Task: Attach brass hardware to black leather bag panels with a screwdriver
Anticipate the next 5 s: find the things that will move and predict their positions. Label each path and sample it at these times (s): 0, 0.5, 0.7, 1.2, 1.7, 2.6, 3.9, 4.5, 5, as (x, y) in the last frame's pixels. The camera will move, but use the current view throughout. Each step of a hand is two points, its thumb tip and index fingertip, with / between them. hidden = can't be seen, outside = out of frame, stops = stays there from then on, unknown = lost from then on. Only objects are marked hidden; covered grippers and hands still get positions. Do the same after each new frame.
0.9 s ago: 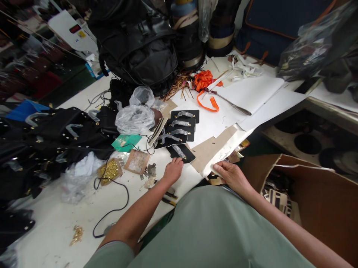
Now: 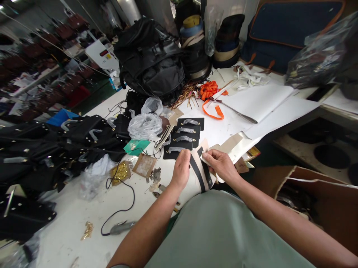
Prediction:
black handle panel with striped beige back: (200, 167) (204, 165) (205, 167) (200, 162) (210, 156) (204, 143) (341, 208) hidden hidden
black handle panel with striped beige back: (176, 151) (176, 151) (176, 151) (176, 151) (176, 151) (176, 151) (176, 151) (176, 148) (185, 160)
strip of sticker backing paper: (214, 172) (213, 169) (213, 168) (212, 166) (224, 162) (222, 181) (222, 183) (219, 183) (208, 172)
left hand: (191, 153)/(193, 156) (204, 154)/(202, 151) (205, 154)/(203, 153) (197, 144)/(191, 142) (204, 166)/(206, 166) (214, 167)/(211, 163) (208, 158)/(208, 152) (184, 156)/(187, 149) (186, 154)/(190, 154)
right hand: (203, 154)/(207, 163) (205, 156)/(206, 162) (205, 158)/(206, 165) (209, 164)/(210, 167) (218, 151)/(218, 158) (213, 163)/(217, 174) (223, 172)/(225, 180) (219, 165)/(217, 172) (210, 169)/(208, 163)

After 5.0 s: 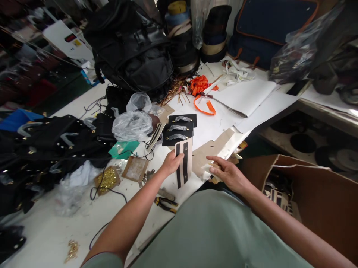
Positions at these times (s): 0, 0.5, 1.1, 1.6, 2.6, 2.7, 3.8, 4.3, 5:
black handle panel with striped beige back: (184, 162) (240, 201) hidden (237, 165) hidden (261, 172) hidden (209, 131) hidden
strip of sticker backing paper: (209, 171) (213, 166) (220, 173) (221, 167) (224, 155) (228, 158) hidden (215, 177) (229, 172)
left hand: (182, 154)/(186, 153) (197, 158)/(199, 155) (211, 156)/(209, 152) (201, 144)/(199, 147) (211, 167)/(212, 166) (208, 164)/(209, 162) (211, 159)/(206, 156) (200, 141)/(194, 139) (191, 150)/(193, 141)
right hand: (210, 168)/(207, 162) (213, 161)/(216, 167) (211, 158)/(217, 166) (202, 179)/(210, 186) (221, 150)/(221, 158) (224, 150)/(226, 159) (209, 165)/(216, 174) (211, 179)/(215, 186) (228, 161)/(228, 166)

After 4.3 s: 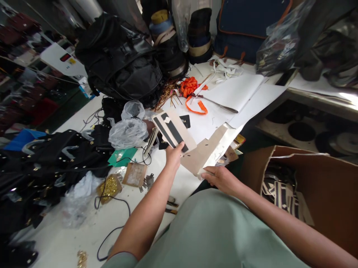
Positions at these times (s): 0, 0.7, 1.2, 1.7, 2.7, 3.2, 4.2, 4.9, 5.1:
black handle panel with striped beige back: (164, 142) (173, 137) (171, 139) (178, 147) (203, 176) (190, 158) (185, 152) (188, 141) (188, 141)
strip of sticker backing paper: (205, 174) (220, 168) (214, 159) (210, 164) (215, 169) (205, 163) (216, 162) (213, 173) (213, 173)
left hand: (189, 141)/(184, 140) (185, 150)/(187, 141) (182, 148)/(182, 137) (183, 152)/(185, 141) (201, 151)/(199, 147) (185, 136)/(183, 136) (196, 161)/(198, 160) (205, 164)/(202, 158) (202, 160)/(200, 156)
right hand: (200, 176)/(206, 183) (218, 157)/(219, 162) (215, 155)/(220, 163) (206, 152)/(209, 159) (202, 154)/(206, 159) (198, 165)/(201, 169) (208, 152)/(212, 157) (204, 161)/(206, 170) (203, 165)/(206, 171)

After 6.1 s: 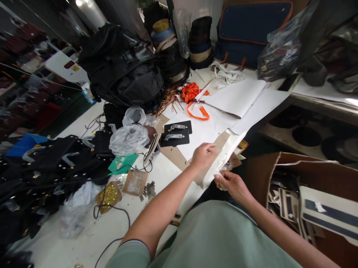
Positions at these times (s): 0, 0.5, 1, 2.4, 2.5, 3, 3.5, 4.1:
black handle panel with striped beige back: (175, 138) (173, 136) (174, 139) (212, 187) (213, 187) (212, 190) (210, 188) (206, 179)
strip of sticker backing paper: (221, 182) (216, 174) (216, 172) (217, 178) (218, 179) (217, 181) (215, 176) (213, 171)
left hand: (217, 153)/(217, 147) (183, 145)/(185, 136) (182, 147)/(183, 136) (204, 166)/(207, 162) (203, 164)/(206, 160) (211, 167)/(208, 160) (208, 159)/(205, 156) (196, 155)/(195, 153)
right hand: (215, 175)/(219, 184) (216, 163)/(215, 168) (214, 163)/(218, 172) (210, 165)/(212, 171) (211, 166)/(213, 172) (211, 163)/(213, 171) (208, 169)/(208, 174) (212, 172)/(213, 176)

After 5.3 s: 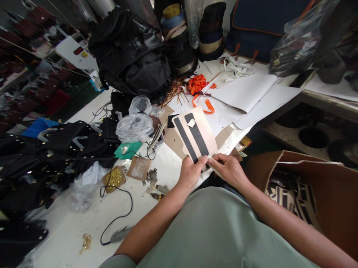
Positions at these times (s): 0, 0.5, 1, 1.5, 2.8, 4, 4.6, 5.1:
black handle panel with striped beige back: (195, 136) (196, 139) (191, 142) (246, 141) hidden hidden hidden hidden
black handle panel with striped beige back: (172, 121) (172, 121) (172, 121) (172, 121) (181, 122) (203, 161) (205, 163) (195, 157)
strip of sticker backing paper: hidden hidden (194, 185) (215, 176) (215, 164) (210, 152) hidden hidden
left hand: (207, 156)/(206, 151) (208, 163)/(205, 155) (201, 160)/(197, 153) (246, 155)/(243, 148) (185, 132)/(188, 122) (206, 152)/(204, 147) (209, 147)/(207, 145) (195, 139)/(191, 138)

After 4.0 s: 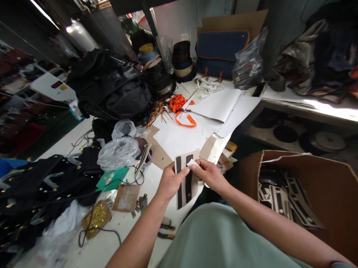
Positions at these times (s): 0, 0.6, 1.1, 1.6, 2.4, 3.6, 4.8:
black handle panel with striped beige back: (187, 179) (189, 181) (182, 174) (189, 181) (186, 163) (186, 149) (154, 202)
strip of sticker backing paper: (194, 167) hidden hidden (199, 175) (209, 170) hidden hidden
left hand: (190, 169)/(189, 164) (192, 163)/(190, 161) (179, 156)/(177, 156) (186, 161)/(184, 160) (192, 176)/(194, 175) (198, 167)/(194, 165) (164, 203)/(159, 204)
right hand: (192, 164)/(195, 172) (192, 167)/(197, 174) (182, 200)/(191, 206) (194, 174)/(198, 180) (204, 159)/(208, 166) (198, 174)/(206, 184) (192, 157)/(197, 161)

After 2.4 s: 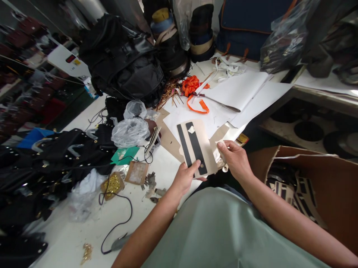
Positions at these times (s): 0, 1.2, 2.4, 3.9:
black handle panel with striped beige back: (197, 147) (198, 134) (162, 180) hidden
left hand: (202, 161)/(202, 160) (208, 154)/(203, 151) (170, 182)/(166, 182) unknown
right hand: (217, 146)/(219, 154) (208, 160)/(215, 171) (200, 144)/(205, 148) unknown

